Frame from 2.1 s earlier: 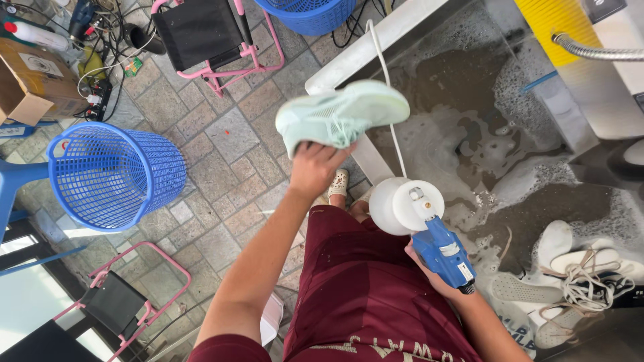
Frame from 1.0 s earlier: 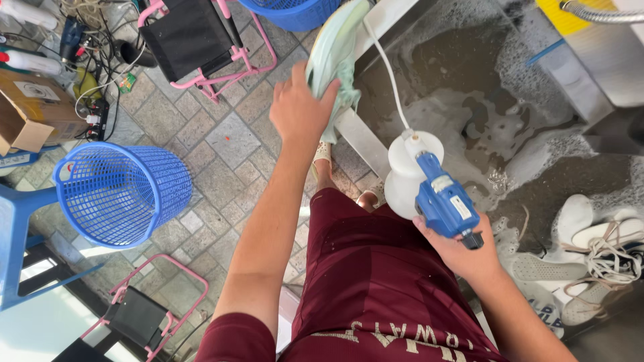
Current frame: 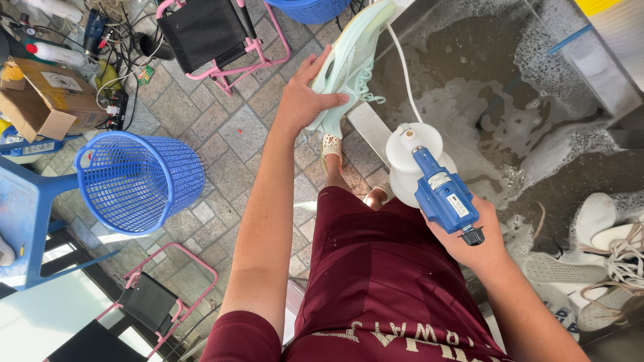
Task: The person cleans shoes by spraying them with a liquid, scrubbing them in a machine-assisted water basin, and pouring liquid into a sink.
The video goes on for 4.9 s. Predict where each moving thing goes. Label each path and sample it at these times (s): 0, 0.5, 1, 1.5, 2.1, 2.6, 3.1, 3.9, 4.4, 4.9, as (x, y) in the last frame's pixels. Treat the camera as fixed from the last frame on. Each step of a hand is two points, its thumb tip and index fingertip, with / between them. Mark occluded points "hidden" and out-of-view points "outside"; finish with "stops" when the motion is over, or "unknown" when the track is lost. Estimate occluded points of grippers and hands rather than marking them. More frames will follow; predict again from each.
mint green sneaker: (351, 64) (351, 65) (350, 66) (351, 66) (351, 65) (347, 64) (341, 66) (348, 70) (337, 55) (338, 55)
blue spray gun with white bottle: (434, 184) (434, 182) (433, 181) (434, 182) (432, 180) (434, 175) (437, 175) (444, 175) (438, 181) (438, 181)
left hand: (346, 104)/(326, 47) (345, 103)/(328, 46) (344, 104)/(327, 48) (347, 103)/(328, 46) (346, 103)/(327, 47) (342, 102)/(330, 52) (332, 99)/(327, 63) (335, 104)/(328, 49) (324, 93)/(314, 33) (325, 95)/(315, 33)

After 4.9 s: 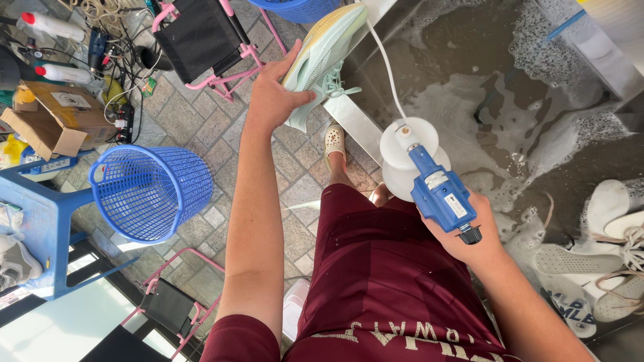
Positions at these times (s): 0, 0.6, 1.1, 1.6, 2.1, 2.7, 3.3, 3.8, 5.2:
mint green sneaker: (324, 60) (323, 61) (318, 62) outside outside outside outside outside outside
blue spray gun with white bottle: (432, 182) (443, 172) (459, 184) (452, 161) (533, 0) (422, 54) (425, 26) outside outside
left hand: (314, 101)/(299, 40) (314, 100)/(298, 40) (285, 89)/(307, 75) (255, 15)/(299, 9) outside outside outside outside outside
right hand: (420, 210)/(429, 193) (425, 206)/(435, 188) (433, 207)/(439, 205) (421, 189)/(426, 186) (461, 77)/(481, 56) (381, 122)/(396, 93) (380, 98)/(404, 67) (413, 7)/outside (371, 66)/(373, 34)

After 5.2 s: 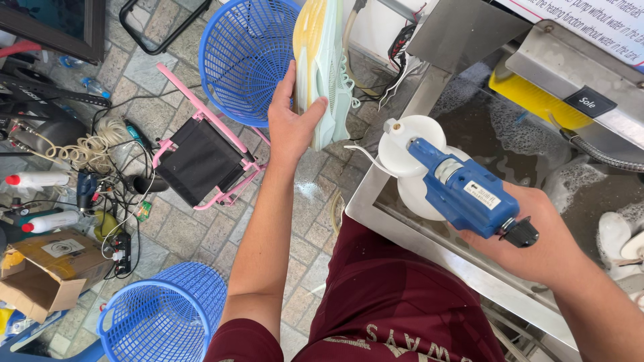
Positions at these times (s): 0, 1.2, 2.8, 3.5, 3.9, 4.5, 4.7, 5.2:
mint green sneaker: (322, 70) (416, 147) outside outside hidden hidden hidden hidden
white sneaker with beige sole: hidden hidden hidden hidden hidden outside outside (613, 242)
left hand: (322, 101)/(291, 63) (389, 176)/(384, 131) (556, 353)/(576, 338) (581, 350)/(600, 328) (507, 261)/(495, 245) (426, 232)/(412, 216) (433, 233)/(419, 219) (507, 248)/(482, 227)

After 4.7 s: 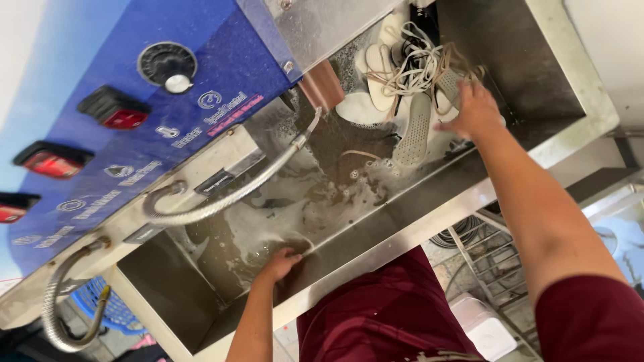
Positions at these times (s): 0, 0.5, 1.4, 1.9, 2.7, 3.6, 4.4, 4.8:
shoe with gray textured sole: (414, 131) (414, 131) (414, 131) (414, 131) (414, 131) (414, 131) (371, 194) (346, 219)
black sneaker: hidden (387, 91) (387, 91) (387, 91) (387, 91) (368, 126) (449, 98) (456, 93)
white sneaker with beige sole: (453, 88) (378, 109) hidden hidden hidden hidden (372, 126) (372, 126)
left hand: (301, 257)/(292, 250) (345, 201)/(329, 196) (338, 194)/(322, 188) outside (3, 256)/outside (330, 220)/(323, 205) (365, 213)/(367, 184) (322, 204)/(316, 203)
right hand: (437, 133)/(460, 84) (380, 136)/(382, 112) (402, 151)/(420, 106) (375, 177)/(380, 144) (362, 220)/(367, 201) (389, 134)/(395, 126) (430, 141)/(439, 127) (428, 140)/(438, 106)

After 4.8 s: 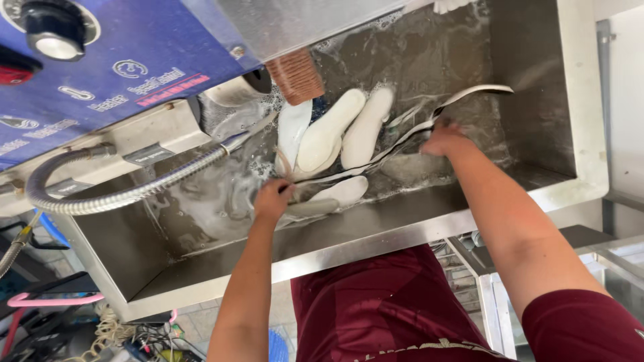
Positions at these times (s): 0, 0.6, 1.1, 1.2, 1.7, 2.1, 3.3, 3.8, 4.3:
black sneaker: (465, 106) (435, 130) (435, 130) (435, 130) (435, 130) (435, 130) (435, 130) hidden hidden
white sneaker with beige sole: (366, 128) (379, 134) (384, 192) (385, 206) (394, 303) hidden hidden hidden hidden
left hand: (296, 184)/(290, 181) (366, 186)/(367, 163) (387, 183)/(387, 166) (398, 175)/(394, 163) (515, 295)/(518, 282) (541, 343)/(547, 334) outside outside outside
right hand: (421, 147)/(443, 114) (433, 245)/(449, 235) outside outside outside outside unknown

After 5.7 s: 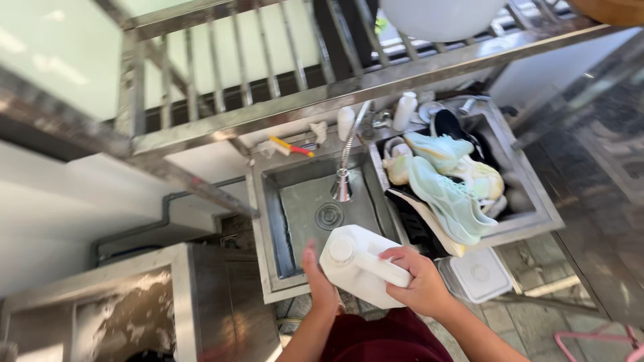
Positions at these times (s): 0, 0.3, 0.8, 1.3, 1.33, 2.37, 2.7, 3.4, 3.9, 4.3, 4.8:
white plastic jug: (364, 266) (369, 268) (372, 269) (379, 273) (379, 272) (377, 273) stops
white jug cap: (341, 249) (341, 249) (341, 253) hidden hidden (349, 257) (343, 252) (353, 253) (347, 261) (347, 256) (321, 246)
left hand: (312, 251)/(318, 239) (353, 266)/(348, 242) (351, 247)/(332, 254) (333, 282)/(356, 255) (331, 282)/(353, 254) (358, 267)/(348, 247) (361, 259)/(342, 251) (344, 274)/(360, 257) (358, 274)/(345, 245) (357, 270)/(352, 245) (331, 243)/(329, 243)
right hand: (390, 287)/(386, 269) (386, 289)/(383, 268) (385, 291)/(384, 268) (391, 296)/(387, 273) (391, 296)/(387, 272) (398, 295)/(395, 272) (397, 298)/(394, 275) stops

